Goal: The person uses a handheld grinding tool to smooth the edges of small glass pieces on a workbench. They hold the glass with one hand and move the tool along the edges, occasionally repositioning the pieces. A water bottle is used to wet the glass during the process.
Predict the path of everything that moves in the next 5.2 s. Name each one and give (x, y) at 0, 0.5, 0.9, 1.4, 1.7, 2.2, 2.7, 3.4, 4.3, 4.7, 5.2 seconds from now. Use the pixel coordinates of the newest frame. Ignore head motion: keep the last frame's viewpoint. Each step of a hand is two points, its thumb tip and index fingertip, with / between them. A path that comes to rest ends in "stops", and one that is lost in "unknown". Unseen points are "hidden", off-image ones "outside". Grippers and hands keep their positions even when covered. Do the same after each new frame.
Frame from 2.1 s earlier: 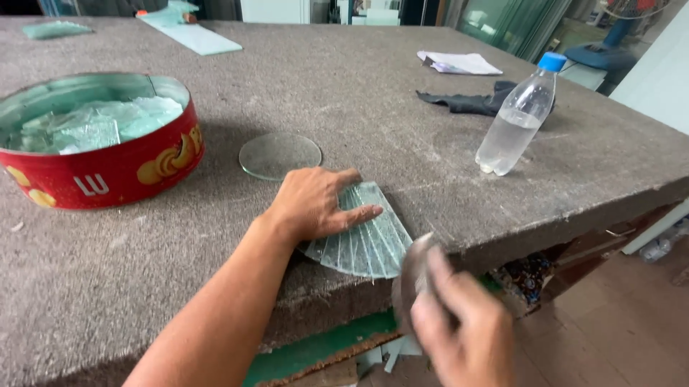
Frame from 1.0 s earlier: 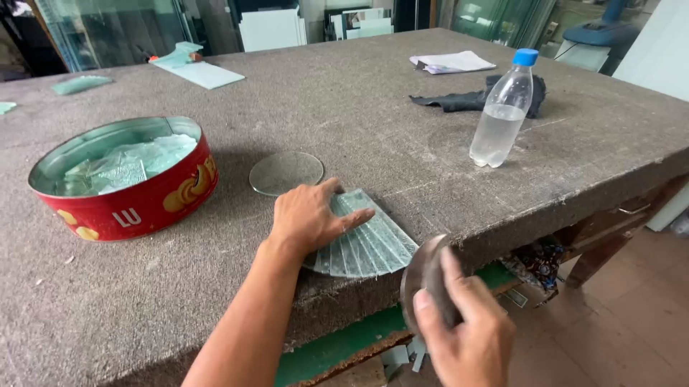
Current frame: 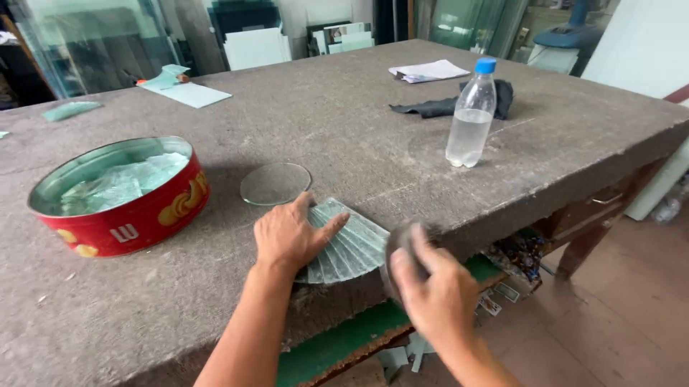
half-round grinding stone: (403, 258) (401, 254) (388, 256) (352, 295) (351, 284) (342, 288) (356, 290) (344, 295) (351, 286) (346, 278) (335, 294)
fanned stack of glass strips: (342, 243) (344, 240) (336, 243) (348, 236) (347, 235) (347, 234) (344, 239) (337, 242) (338, 239) (344, 235) (343, 227)
left hand: (351, 215)/(314, 208) (349, 215)/(312, 207) (348, 214)/(312, 202) (346, 214)/(310, 206) (347, 214)/(312, 203) (346, 215)/(310, 200) (339, 221)/(301, 212) (327, 216)/(283, 219) (321, 218)/(299, 198) (321, 216)/(311, 202) (319, 212)/(307, 199)
right hand: (394, 268)/(410, 233) (385, 275)/(391, 235) (385, 260)/(400, 228) (349, 310)/(368, 253) (355, 285)/(372, 240) (353, 291)/(364, 242) (363, 290)/(374, 242) (344, 299)/(360, 252) (346, 302)/(355, 249) (336, 291)/(348, 244) (328, 301)/(342, 250)

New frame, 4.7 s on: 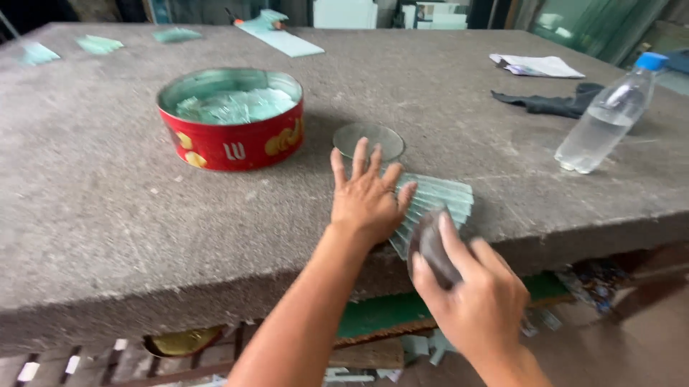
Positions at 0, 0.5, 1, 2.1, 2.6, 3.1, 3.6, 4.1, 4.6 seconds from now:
half-round grinding stone: (431, 249) (417, 261) (428, 261) (422, 254) (425, 258) (504, 300) (474, 304) (481, 337) (495, 330)
fanned stack of glass strips: (425, 209) (427, 201) (423, 204) (422, 204) (409, 210) (406, 216) (399, 218) (390, 225) (426, 220)
left hand: (411, 183)/(397, 168) (411, 179)/(394, 164) (412, 179)/(395, 168) (410, 181)/(390, 166) (403, 186)/(385, 176) (400, 194)/(384, 171) (390, 211)/(379, 173) (415, 223)/(381, 197) (434, 203)/(399, 194)
right hand: (418, 258)/(440, 217) (410, 266)/(433, 221) (423, 263)/(445, 219) (419, 261)/(437, 219) (428, 264)/(440, 220) (517, 292)/(518, 257) (487, 312)/(495, 269) (488, 350)/(499, 310) (494, 349)/(512, 303)

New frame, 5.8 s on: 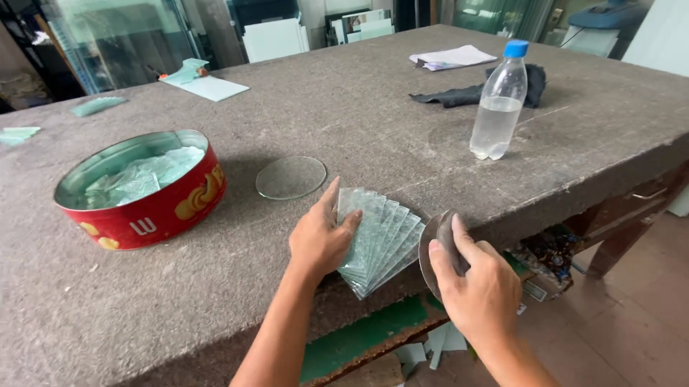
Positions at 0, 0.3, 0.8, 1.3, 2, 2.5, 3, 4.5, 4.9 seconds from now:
half-round grinding stone: (438, 249) (431, 257) (420, 254) (418, 264) (424, 254) (406, 285) (437, 238) (433, 252) (391, 296)
fanned stack of glass strips: (374, 239) (375, 239) (373, 238) (371, 238) (371, 239) (376, 239) (368, 238) (359, 240) (360, 240)
left hand: (359, 211)/(339, 179) (358, 211)/(332, 185) (356, 212)/(332, 189) (356, 210)/(333, 185) (356, 212)/(334, 187) (357, 212)/(335, 186) (353, 212)/(330, 186) (346, 213)/(320, 186) (347, 211)/(326, 183)
right hand: (428, 257)/(439, 225) (418, 264)/(432, 231) (411, 262)/(425, 229) (410, 262)/(426, 233) (406, 243)/(427, 224) (398, 265)/(422, 232) (420, 228)/(446, 208) (422, 245)/(428, 226) (393, 287)/(404, 258)

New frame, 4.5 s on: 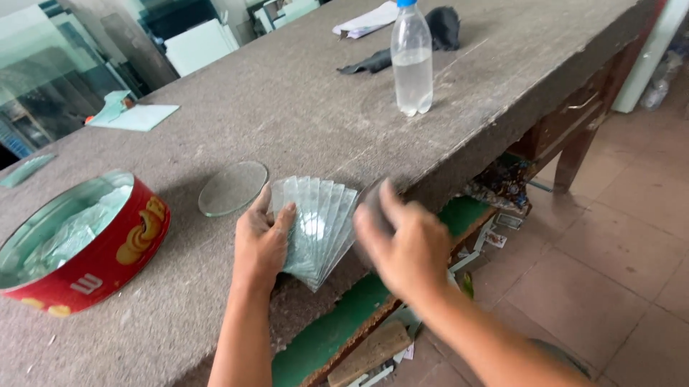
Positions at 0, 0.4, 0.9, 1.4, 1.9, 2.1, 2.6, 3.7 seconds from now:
half-round grinding stone: (374, 220) (343, 274) (365, 226) (345, 267) (332, 279) (343, 266) (376, 233) (330, 232)
left hand: (289, 206)/(261, 186) (288, 204)/(264, 181) (286, 204)/(259, 185) (288, 204)/(262, 186) (287, 206)/(262, 187) (288, 206)/(264, 187) (289, 209)/(261, 187) (285, 207)/(283, 189)
right hand: (355, 217)/(367, 196) (341, 264)/(350, 234) (352, 229)/(356, 216) (341, 272)/(356, 225) (335, 280)/(350, 231) (338, 284)/(356, 233) (364, 244)/(371, 203) (309, 215)/(337, 207)

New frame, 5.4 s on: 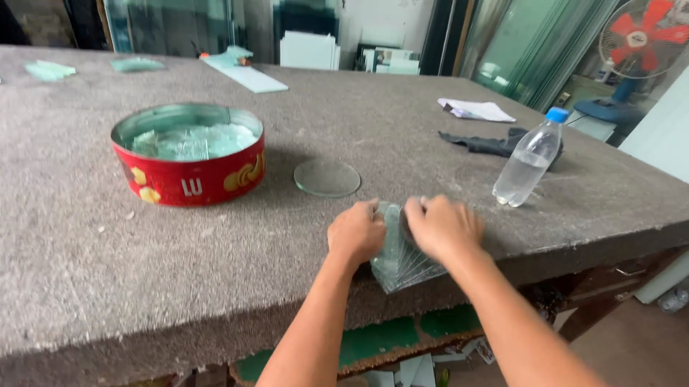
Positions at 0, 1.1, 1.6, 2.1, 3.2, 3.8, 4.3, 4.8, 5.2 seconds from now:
half-round grinding stone: (409, 226) hidden hidden outside outside outside outside (477, 310) (427, 281)
fanned stack of glass strips: (398, 253) hidden hidden hidden (455, 230) (455, 230) (409, 237) (418, 242) (409, 237)
plastic water bottle with blue cap: (530, 160) hidden hidden outside (585, 176) (514, 160) stops

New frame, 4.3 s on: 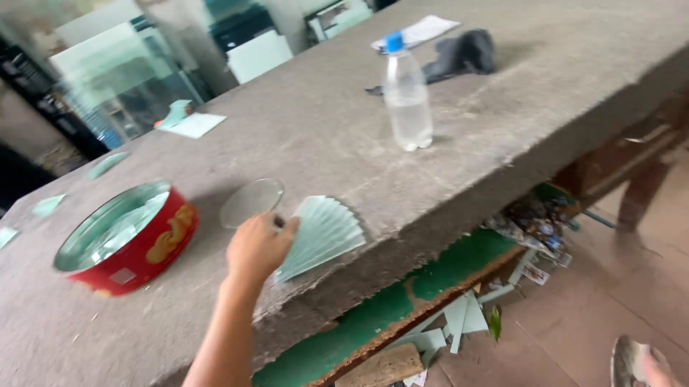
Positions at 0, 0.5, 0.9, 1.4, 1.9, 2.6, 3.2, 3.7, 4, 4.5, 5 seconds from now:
half-round grinding stone: (624, 363) (399, 281) (348, 269) (339, 273) (341, 266) (341, 260) (343, 253) (356, 253) (350, 260) (381, 236) (349, 270)
fanned stack of glass strips: (318, 234) (316, 242) (305, 240) (298, 242) (301, 246) (298, 244) (298, 247) (300, 249) (292, 249) (306, 247) (299, 247)
left hand: (295, 219)/(286, 237) (298, 230)/(297, 211) (303, 228)/(304, 210) (306, 232)/(306, 211) (307, 236)/(311, 216) (302, 235)/(305, 214) (302, 237)/(308, 216) (308, 236)/(307, 216) (305, 236)/(296, 209) (318, 232)/(293, 199) (316, 236)/(298, 200)
right hand: (654, 346)/(648, 343) (389, 285)/(408, 238) (334, 271)/(353, 227) (313, 256)/(351, 227) (303, 223)/(346, 207) (307, 239)/(351, 226) (309, 236)/(352, 229) (326, 236)/(361, 225) (317, 240)/(360, 226) (356, 220)/(389, 196) (321, 248)/(359, 219)

